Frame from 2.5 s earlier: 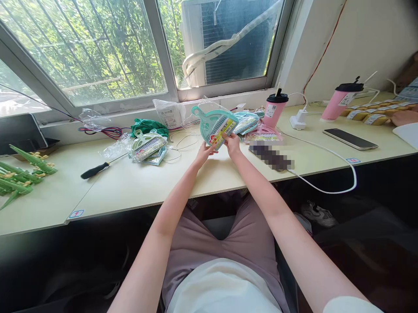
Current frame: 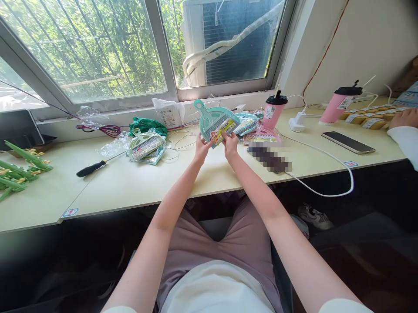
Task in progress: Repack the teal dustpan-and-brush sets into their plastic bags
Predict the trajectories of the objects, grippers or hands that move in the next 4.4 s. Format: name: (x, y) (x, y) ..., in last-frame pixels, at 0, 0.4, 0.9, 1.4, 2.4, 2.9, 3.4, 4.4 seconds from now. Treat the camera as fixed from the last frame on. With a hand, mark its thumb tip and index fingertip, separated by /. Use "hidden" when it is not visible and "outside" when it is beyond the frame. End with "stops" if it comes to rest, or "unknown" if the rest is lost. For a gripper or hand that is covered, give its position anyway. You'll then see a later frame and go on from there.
bagged teal dustpan-and-brush set: (216, 123) (217, 123) (215, 125) (224, 123) (194, 138) (188, 152) (201, 134) (213, 130)
left hand: (216, 135)/(205, 129) (219, 138)/(197, 129) (206, 135)/(193, 132) (222, 139)/(219, 141) (206, 136)/(211, 134) (199, 137)/(208, 133) (196, 131)/(207, 130) (215, 140)/(209, 136)
right hand: (221, 129)/(222, 128) (222, 130)/(224, 128) (217, 130)/(219, 130) (228, 127)/(231, 126) (206, 142)/(206, 137) (200, 153)/(197, 147) (208, 139)/(211, 135) (218, 132)/(222, 131)

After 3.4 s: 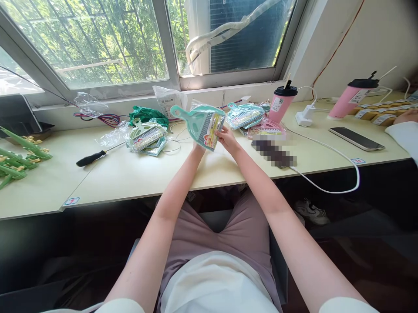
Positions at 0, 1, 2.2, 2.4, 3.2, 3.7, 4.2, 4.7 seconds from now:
bagged teal dustpan-and-brush set: (204, 125) (217, 121) (215, 123) (208, 121) (200, 131) (202, 131) (212, 127) (211, 134)
left hand: (198, 122)/(210, 121) (218, 132)/(212, 127) (214, 136)/(211, 131) (204, 135)/(201, 128) (190, 141)/(191, 133) (196, 144)/(197, 136) (206, 142)/(206, 134) (206, 146)/(207, 140)
right hand: (211, 131)/(214, 126) (222, 124)/(226, 123) (221, 129)/(223, 127) (223, 128)/(222, 127) (218, 129)/(217, 130) (218, 128)/(219, 128) (227, 121)/(226, 122) unknown

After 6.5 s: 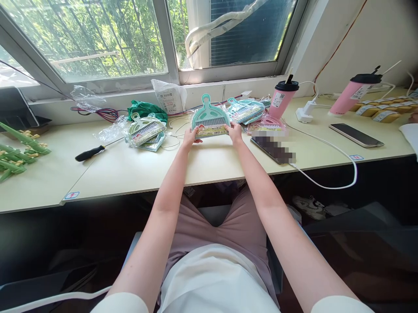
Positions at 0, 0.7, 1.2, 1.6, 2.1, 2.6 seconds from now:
bagged teal dustpan-and-brush set: (210, 122) (139, 129) (139, 130) (143, 132) (136, 136) (136, 136)
teal dustpan: (246, 112) (246, 112) (246, 112) (246, 112) (240, 113) (210, 131)
small teal hand brush: (247, 113) (247, 113) (247, 113) (247, 113) (240, 114) (209, 127)
clear plastic bag: (246, 113) (246, 113) (246, 113) (246, 113) (239, 112) (211, 131)
left hand: (198, 125)/(200, 129) (129, 134)/(134, 136) (133, 136)/(114, 132) (148, 128)/(142, 120) (141, 111)/(131, 102) (202, 123)/(202, 127)
right hand: (222, 121)/(222, 124) (217, 122)/(213, 125) (219, 129)/(216, 127) (222, 133)/(215, 125) (229, 122)/(222, 125) (199, 148)/(197, 141)

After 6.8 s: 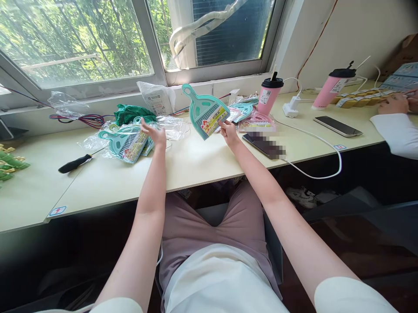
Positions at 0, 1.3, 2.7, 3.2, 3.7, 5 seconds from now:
teal dustpan: (207, 114) (197, 126) hidden (201, 144) (202, 145) (204, 134)
small teal hand brush: (206, 113) (196, 129) (232, 128) (227, 140) (227, 137) (204, 135)
yellow printed label card: (215, 121) (186, 179) stops
left hand: (165, 128)/(147, 115) (183, 118)/(187, 125) unknown
right hand: (215, 118)/(218, 121) (209, 126)/(206, 123) (240, 114)/(232, 122) (230, 126)/(230, 130) (233, 126)/(232, 129) (206, 122)/(208, 122)

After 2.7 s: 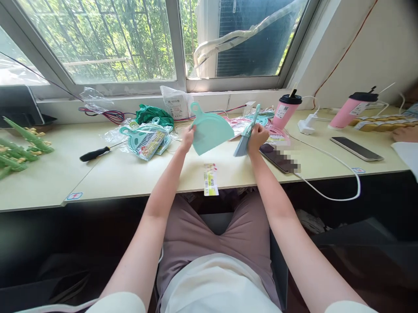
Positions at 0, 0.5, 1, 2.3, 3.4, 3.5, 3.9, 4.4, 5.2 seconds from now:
teal dustpan: hidden (213, 149) (213, 150) (218, 140) (207, 129) (207, 130) (206, 130) (204, 126) (210, 129)
small teal hand brush: (246, 137) (238, 148) (238, 146) (218, 140) (207, 131) (207, 132) (207, 132) (205, 127) (209, 131)
yellow printed label card: (210, 180) (210, 180) (210, 180) (210, 180) (193, 181) (193, 182) (211, 177) (231, 154) (221, 139)
right hand: (256, 125)/(246, 131) (243, 135)/(242, 139) (245, 135)/(244, 138) (222, 128)/(223, 129) (206, 193)/(197, 176) (206, 190)/(198, 177) (223, 177)/(214, 168) (233, 151)/(236, 152) (220, 132)/(219, 132)

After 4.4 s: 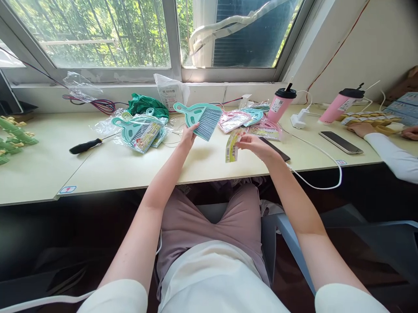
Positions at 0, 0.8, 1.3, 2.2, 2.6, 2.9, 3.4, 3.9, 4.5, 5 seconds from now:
teal dustpan: (202, 119) (208, 122) (210, 123) (205, 119) (210, 122) (209, 121) (209, 122) (212, 120) (218, 122) (206, 132)
small teal hand brush: (203, 120) (207, 124) (209, 123) (205, 119) (209, 121) (208, 120) (208, 121) (211, 119) (217, 121) (205, 131)
yellow printed label card: (233, 147) (220, 132) (214, 133) (211, 126) (215, 130) (213, 129) (214, 129) (216, 126) (222, 126) (211, 135)
clear plastic bag: (176, 126) (176, 126) (176, 126) (176, 126) (176, 126) (176, 126) (176, 126) (176, 126) (185, 123) (176, 121)
left hand: (200, 122)/(194, 116) (205, 123)/(201, 118) (212, 126)/(206, 116) (205, 128)/(199, 118) (208, 133)/(202, 118) (208, 131)/(202, 119) (208, 132)/(201, 117) (204, 117)/(203, 115) (194, 139)/(198, 138) (176, 127)/(177, 126)
right hand: (232, 144)/(234, 145) (219, 126)/(217, 125) (218, 126)/(215, 126) (216, 123)/(225, 116) (216, 126)/(218, 127) (217, 124)/(216, 126) (213, 128)/(215, 127) (216, 126)/(218, 126) (222, 128)/(224, 127) (213, 135)/(215, 132)

